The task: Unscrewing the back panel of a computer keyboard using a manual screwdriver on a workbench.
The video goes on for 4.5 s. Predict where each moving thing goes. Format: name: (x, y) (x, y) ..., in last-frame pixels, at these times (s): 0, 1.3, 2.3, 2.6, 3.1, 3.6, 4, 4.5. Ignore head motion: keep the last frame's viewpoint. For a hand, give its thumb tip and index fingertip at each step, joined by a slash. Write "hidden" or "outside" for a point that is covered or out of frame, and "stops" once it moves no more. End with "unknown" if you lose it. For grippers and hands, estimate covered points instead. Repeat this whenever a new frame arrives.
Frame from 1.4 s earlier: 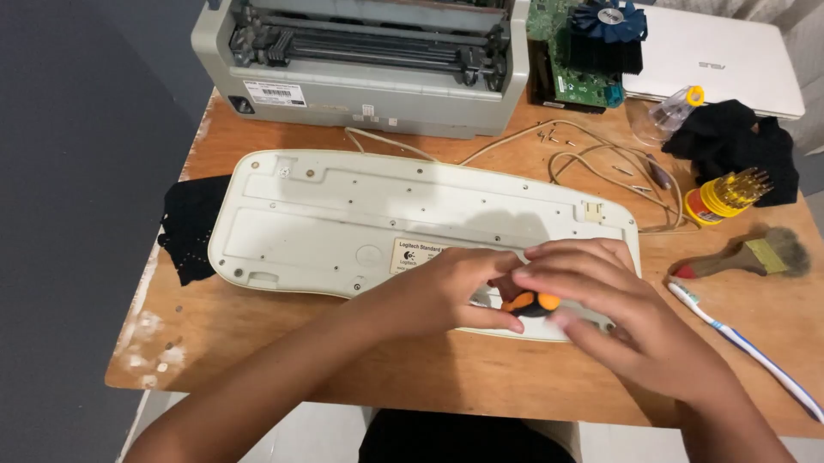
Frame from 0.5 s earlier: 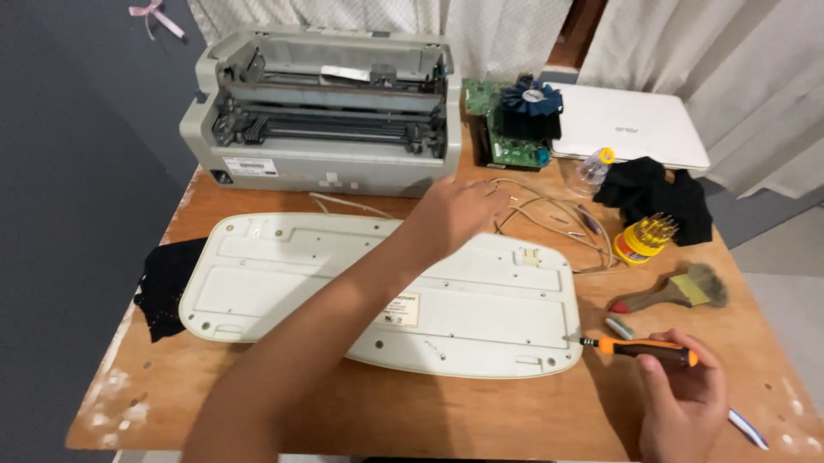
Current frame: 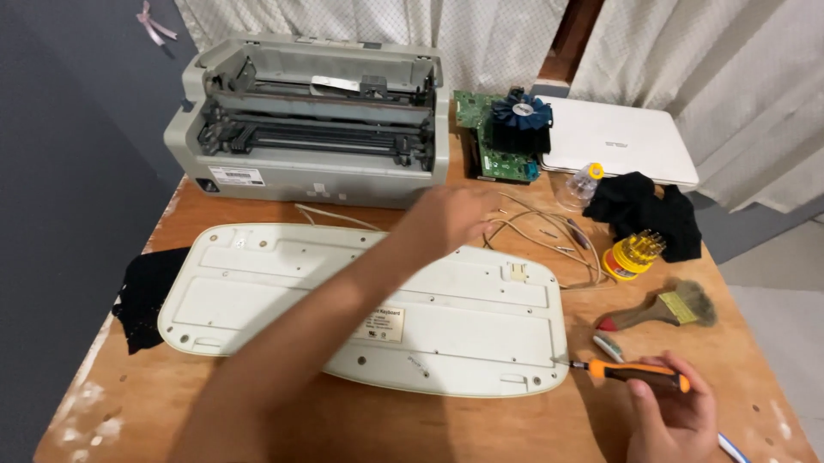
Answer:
orange and black screwdriver: (628, 373) (658, 383) (432, 222) (436, 225) (415, 226) stops
white Logitech keyboard: (368, 304) (414, 320) (407, 317) stops
left hand: (491, 226)/(498, 212) (263, 263)/(263, 224) (379, 273)/(391, 257) (376, 271)/(388, 257) (375, 270)/(386, 255) (375, 271)/(388, 254) (395, 252)/(411, 212) (406, 238)/(415, 221)
right hand: (632, 378)/(671, 359) (628, 357)/(643, 373) (434, 229)/(453, 188) (438, 230)/(457, 193) (405, 243)/(425, 202) (415, 234)/(419, 202) (413, 233)/(403, 213) (413, 228)/(416, 198)

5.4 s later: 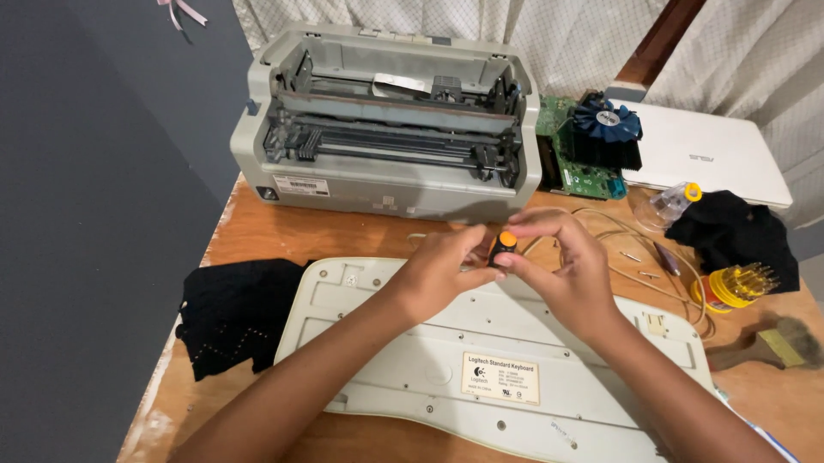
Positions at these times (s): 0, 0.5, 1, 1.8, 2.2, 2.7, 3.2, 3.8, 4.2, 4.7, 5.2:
left hand: (499, 280)/(495, 252) (509, 261)/(518, 218) (501, 270)/(505, 243) (509, 273)/(487, 243) (507, 263)/(477, 241) (502, 280)/(491, 259) (510, 275)/(483, 247) (509, 267)/(485, 252) (502, 277)/(501, 243) (496, 275)/(492, 206) (498, 280)/(477, 229)
right hand: (498, 259)/(515, 228) (533, 242)/(532, 211) (500, 258)/(515, 223) (514, 259)/(498, 229) (497, 257)/(511, 223) (497, 259)/(505, 227) (512, 247)/(499, 220) (503, 260)/(507, 223) (510, 261)/(495, 227) (513, 258)/(485, 226) (495, 252)/(514, 243)

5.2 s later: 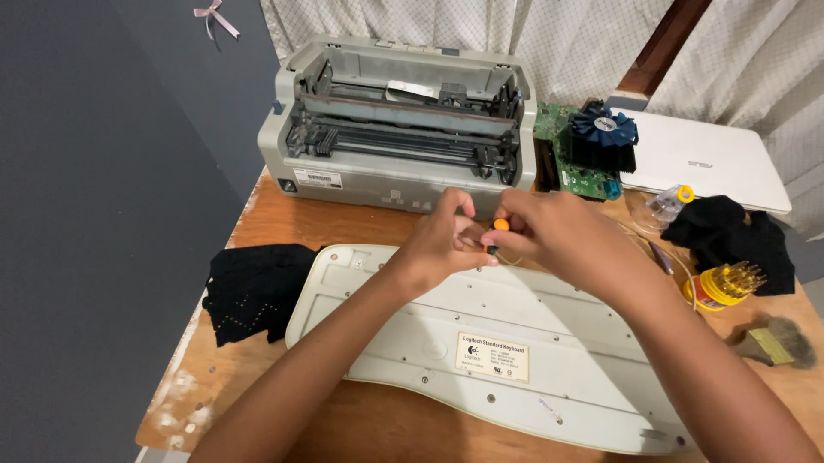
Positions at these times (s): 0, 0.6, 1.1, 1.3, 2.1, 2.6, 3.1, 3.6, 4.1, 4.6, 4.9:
orange and black screwdriver: (497, 235) (498, 235) (506, 236) (506, 240) (508, 240) (501, 236) (561, 241) (741, 305) (778, 318) (782, 317) (785, 314)
beige keyboard cable: (624, 231) (624, 231) (624, 231) (624, 231) (624, 231) (624, 231) (624, 231) (624, 231) (624, 231) (646, 232) (616, 238)
left hand: (494, 267)/(476, 220) (491, 259)/(500, 239) (501, 265)/(499, 226) (497, 267)/(493, 239) (503, 270)/(494, 246) (500, 261)/(496, 249) (459, 268)/(488, 256) (553, 227)/(569, 236) (531, 228)/(550, 232) (571, 263)/(568, 272) (552, 264)/(552, 265)
right hand: (490, 238)/(508, 231) (504, 239)/(493, 226) (499, 250)/(501, 228) (500, 237)/(513, 231) (500, 243)/(516, 229) (507, 245)/(500, 216) (580, 250)/(569, 233) (780, 326)/(789, 307) (814, 336)/(823, 322) (818, 333)/outside outside

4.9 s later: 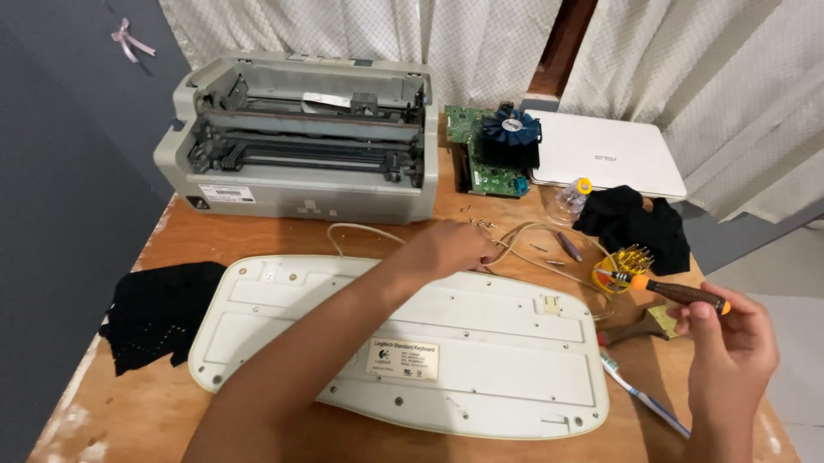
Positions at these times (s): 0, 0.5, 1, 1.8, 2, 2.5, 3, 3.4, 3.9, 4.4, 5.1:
orange and black screwdriver: (669, 291) (680, 292) (559, 276) (321, 275) (290, 278) (403, 319) (348, 353) (343, 358) (339, 362) (318, 386) (341, 379)
beige keyboard cable: (521, 231) (511, 233) (501, 232) (512, 230) stops
left hand: (475, 262)/(474, 263) (450, 259)/(456, 250) (329, 248)/(347, 246) (278, 257)/(293, 241) (274, 260)/(285, 241) (283, 262)/(275, 260) (278, 262)/(273, 260) (277, 263)/(274, 259) (290, 300)/(295, 263) (305, 406)/(310, 373) (331, 400)/(315, 380)
right hand: (699, 300)/(706, 289) (718, 304)/(712, 286) (583, 279)/(581, 265) (319, 292)/(318, 260) (285, 300)/(293, 266) (400, 344)/(428, 276) (344, 377)/(364, 339) (344, 385)/(347, 347) (332, 400)/(350, 352) (311, 403)/(306, 380) (328, 403)/(341, 371)

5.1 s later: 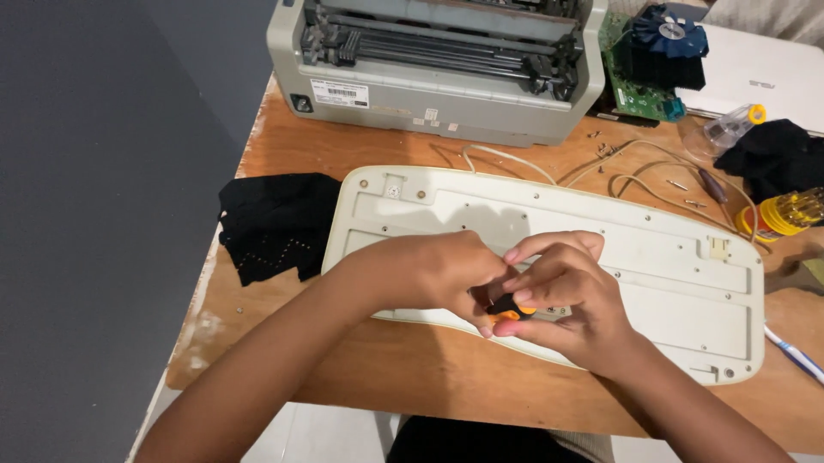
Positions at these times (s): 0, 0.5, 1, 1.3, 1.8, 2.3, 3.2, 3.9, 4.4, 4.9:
orange and black screwdriver: (510, 309) (503, 309) (510, 313) (540, 293) (714, 277) (680, 252) (515, 214) (507, 232) (503, 232) (496, 233)
white Logitech keyboard: (541, 265) (541, 265) (541, 265) (536, 260) (537, 240) (543, 229) (541, 224) stops
left hand: (489, 329)/(469, 307) (501, 339)/(470, 307) (485, 323)/(485, 312) (444, 358)/(510, 282) (462, 293)/(501, 257) (448, 275)/(477, 214) (462, 275)/(473, 206) stops
right hand: (496, 332)/(531, 301) (509, 331)/(515, 303) (519, 332)/(516, 310) (520, 316)/(506, 291) (678, 293)/(767, 248) (643, 270)/(641, 242) (503, 255)/(529, 159) (495, 250)/(498, 208) (497, 252)/(484, 216) (517, 243)/(501, 250)

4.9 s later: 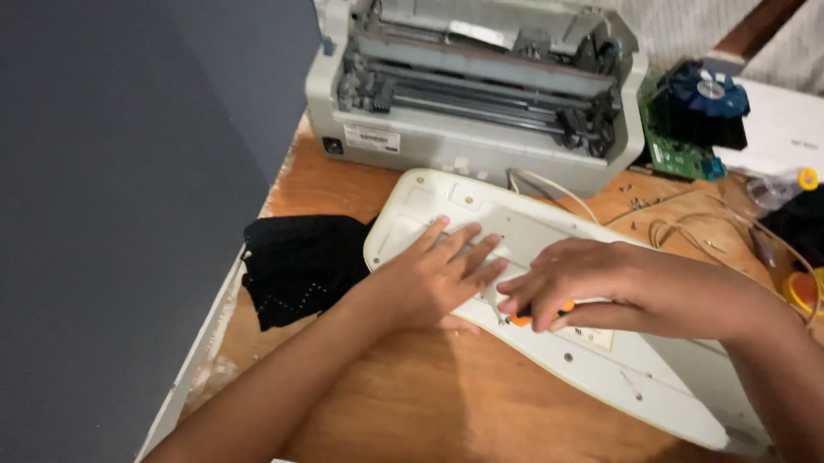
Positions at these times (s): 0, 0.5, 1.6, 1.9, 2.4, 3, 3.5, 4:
orange and black screwdriver: (534, 314) (527, 320) (545, 297) (541, 302) (546, 297) (551, 292) (544, 309) (542, 302)
right hand: (558, 328)/(539, 332) (577, 342)/(593, 352) (546, 320)/(537, 278) (547, 319)/(521, 294) (555, 317)/(528, 276) (531, 320)/(570, 268) (536, 336)/(537, 294) (551, 321)/(522, 290)

